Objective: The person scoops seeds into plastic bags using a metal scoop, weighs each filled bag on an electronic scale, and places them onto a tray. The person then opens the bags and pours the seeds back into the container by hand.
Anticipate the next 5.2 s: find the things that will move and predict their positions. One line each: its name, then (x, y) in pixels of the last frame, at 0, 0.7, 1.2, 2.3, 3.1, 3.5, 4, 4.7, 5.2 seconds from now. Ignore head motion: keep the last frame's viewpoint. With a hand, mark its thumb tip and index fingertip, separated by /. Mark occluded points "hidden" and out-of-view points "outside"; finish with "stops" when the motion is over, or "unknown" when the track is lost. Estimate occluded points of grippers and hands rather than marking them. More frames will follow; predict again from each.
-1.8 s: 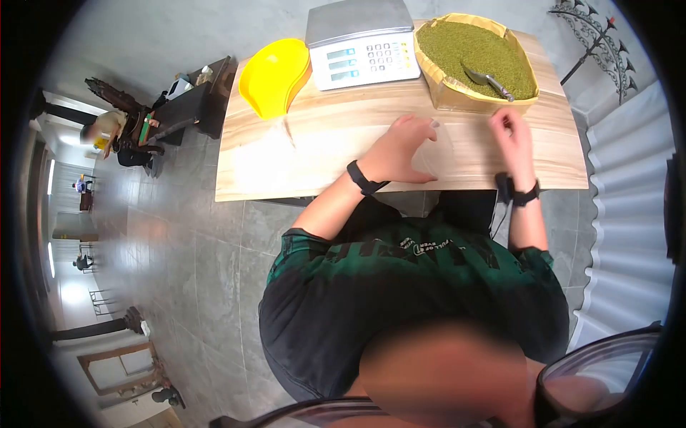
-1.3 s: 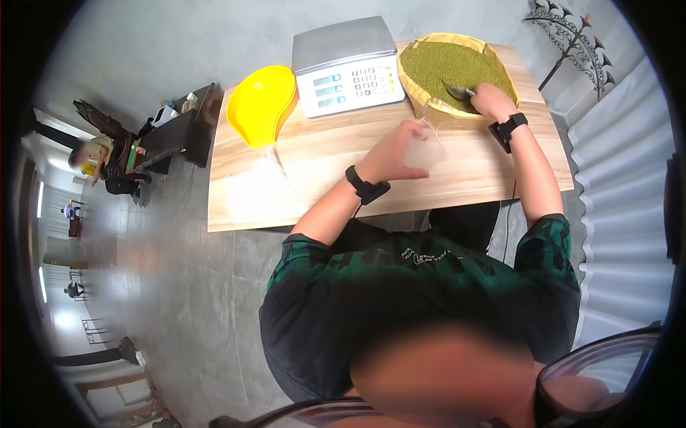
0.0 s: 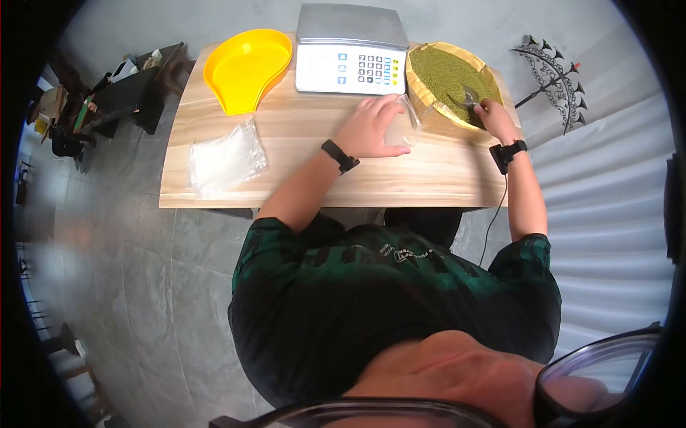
metal scoop: (471, 101) (484, 104) (442, 133) (487, 100) (476, 105) (482, 105) (466, 110) (425, 134) (486, 102)
right hand: (476, 106)/(481, 109) (489, 126)/(490, 129) (464, 158)/(460, 152) (512, 118)/(510, 120) (485, 119)/(488, 118) (489, 129)/(488, 126) (482, 136)/(479, 132) (454, 142)/(455, 134) (506, 118)/(505, 117)

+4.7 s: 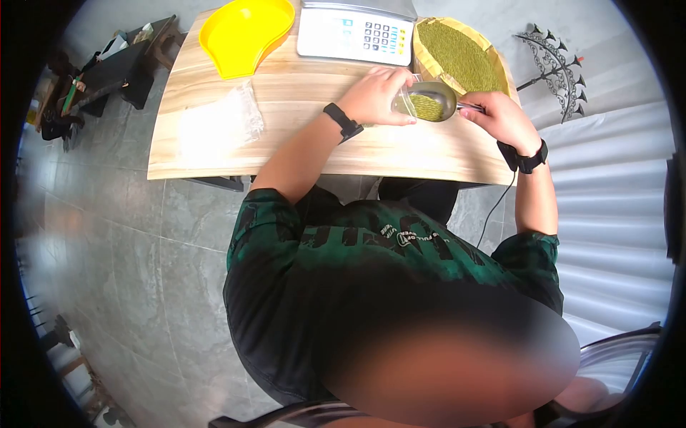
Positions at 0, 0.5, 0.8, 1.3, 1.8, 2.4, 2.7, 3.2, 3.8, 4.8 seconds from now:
metal scoop: (435, 102) (494, 79) (472, 81) (485, 82) (496, 76) (476, 83) (439, 102) (438, 97) (477, 82) (490, 76)
right hand: (465, 112)/(465, 105) (513, 96)/(511, 96) (480, 89)/(484, 89) (494, 101)/(495, 100) (504, 101)/(503, 98) (493, 114)/(489, 110) (470, 120)/(469, 114) (471, 110)/(470, 102) (490, 91)/(492, 90) (498, 100)/(498, 96)

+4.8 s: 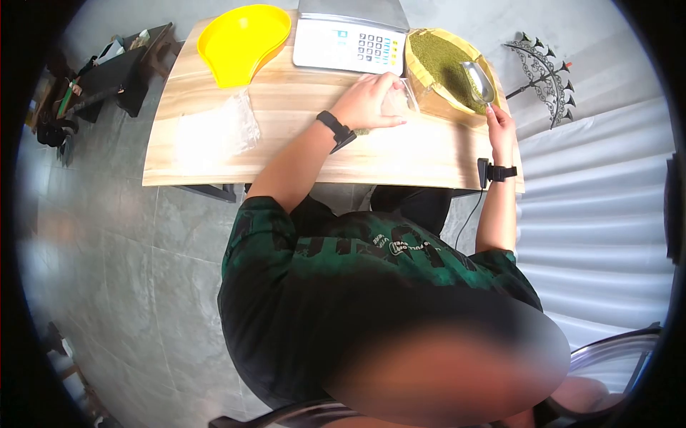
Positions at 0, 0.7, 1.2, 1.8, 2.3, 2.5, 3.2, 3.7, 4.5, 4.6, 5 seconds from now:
metal scoop: (479, 85) (423, 105) (427, 105) (466, 85) (480, 93) (491, 87) (447, 99) (423, 99) (470, 89) (475, 93) (475, 93)
clear plastic bag: (399, 101) (393, 105) (396, 107) (397, 99) (396, 100) (396, 101) (398, 104) (393, 105) (399, 99) (403, 99) (374, 91)
left hand: (400, 120)/(396, 87) (400, 122)/(396, 89) (401, 124)/(396, 92) (401, 117)/(396, 89) (401, 118)/(396, 88) (400, 118)/(394, 88) (402, 120)/(395, 88) (402, 121)/(393, 88) (406, 117)/(405, 102) (409, 117)/(405, 111) (377, 86)/(377, 83)
right hand: (488, 108)/(488, 104) (449, 116)/(447, 107) (459, 114)/(456, 106) (475, 93)/(478, 90) (489, 111)/(491, 109) (498, 108)/(499, 104) (471, 126)/(469, 116) (458, 104)/(453, 94) (476, 98)/(484, 89) (451, 96)/(456, 77) (393, 62)/(389, 61)

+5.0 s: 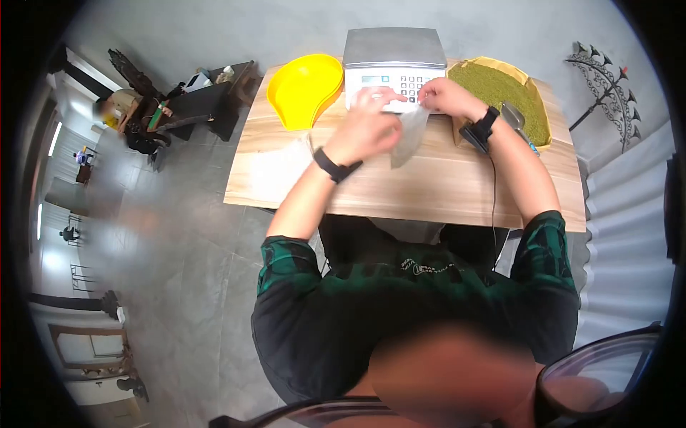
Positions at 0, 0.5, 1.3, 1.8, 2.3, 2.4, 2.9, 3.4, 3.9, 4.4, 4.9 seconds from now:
clear plastic bag: (407, 134) (393, 26) (394, 34) stops
left hand: (395, 133)/(393, 130) (367, 4)/(366, 2) (416, 114)/(419, 121) (413, 120)/(416, 132) (413, 129)/(404, 137) (413, 130)/(404, 138) (413, 121)/(401, 137) (413, 116)/(404, 136) (413, 115)/(403, 136) unknown
right hand: (422, 103)/(421, 103) (412, 5)/(415, 12) (415, 112)/(401, 117) (409, 123)/(403, 124) (409, 127)/(399, 123) (409, 127)/(398, 123) (406, 123)/(396, 122) (409, 120)/(399, 122) stops

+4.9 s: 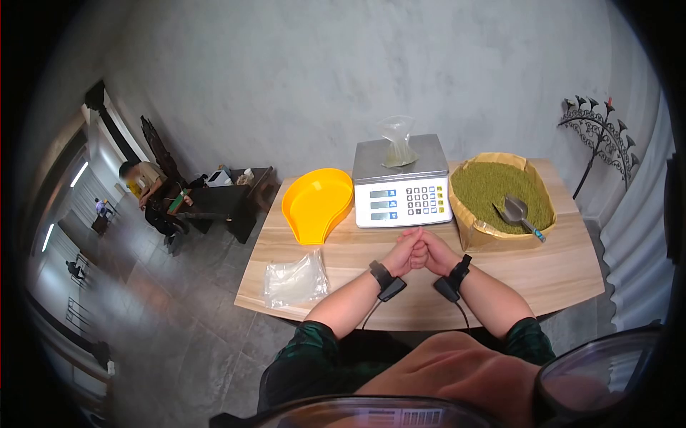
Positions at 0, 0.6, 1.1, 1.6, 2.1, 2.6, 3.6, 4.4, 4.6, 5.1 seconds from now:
clear plastic bag: (399, 144) (399, 144) (399, 144) (401, 145) (329, 160) (324, 176) (321, 171) stops
clear plastic bag: hidden hidden hidden hidden hidden hidden hidden (363, 263) (398, 256) (402, 255)
left hand: (418, 226)/(412, 248) (420, 230)/(414, 249) (425, 224)/(421, 237) (393, 129)/(386, 123) (323, 126)/(321, 132) (308, 157)/(307, 159) (322, 253)/(301, 261) (372, 239)/(364, 250) (406, 233)/(401, 242) (401, 241)/(392, 244)

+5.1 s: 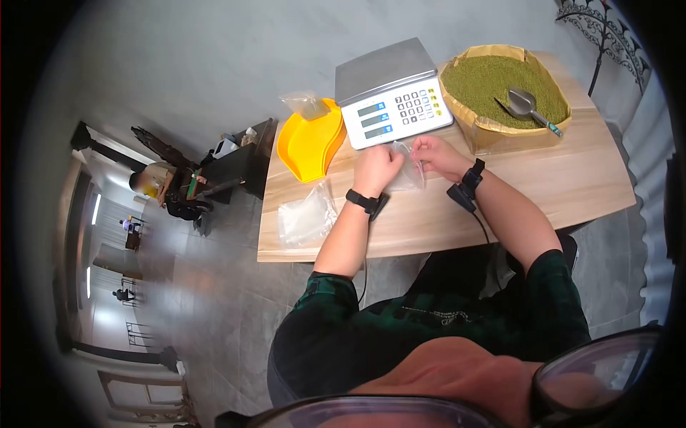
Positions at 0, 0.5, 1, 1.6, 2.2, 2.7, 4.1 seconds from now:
metal scoop: (527, 107) (527, 107) (527, 107) (527, 107) (524, 105) (512, 93) (436, 160)
left hand: (400, 155)/(391, 160) (406, 160)/(396, 167) (424, 196)/(424, 143) (420, 185)/(417, 137) (417, 177)/(409, 133) (416, 177)/(406, 132) (418, 189)/(408, 135)
right hand: (412, 153)/(413, 153) (413, 155)/(417, 155) (416, 156)/(409, 154) (415, 160)/(414, 157) (534, 115)/(545, 118) (514, 101)/(521, 100) (457, 165)/(465, 157)

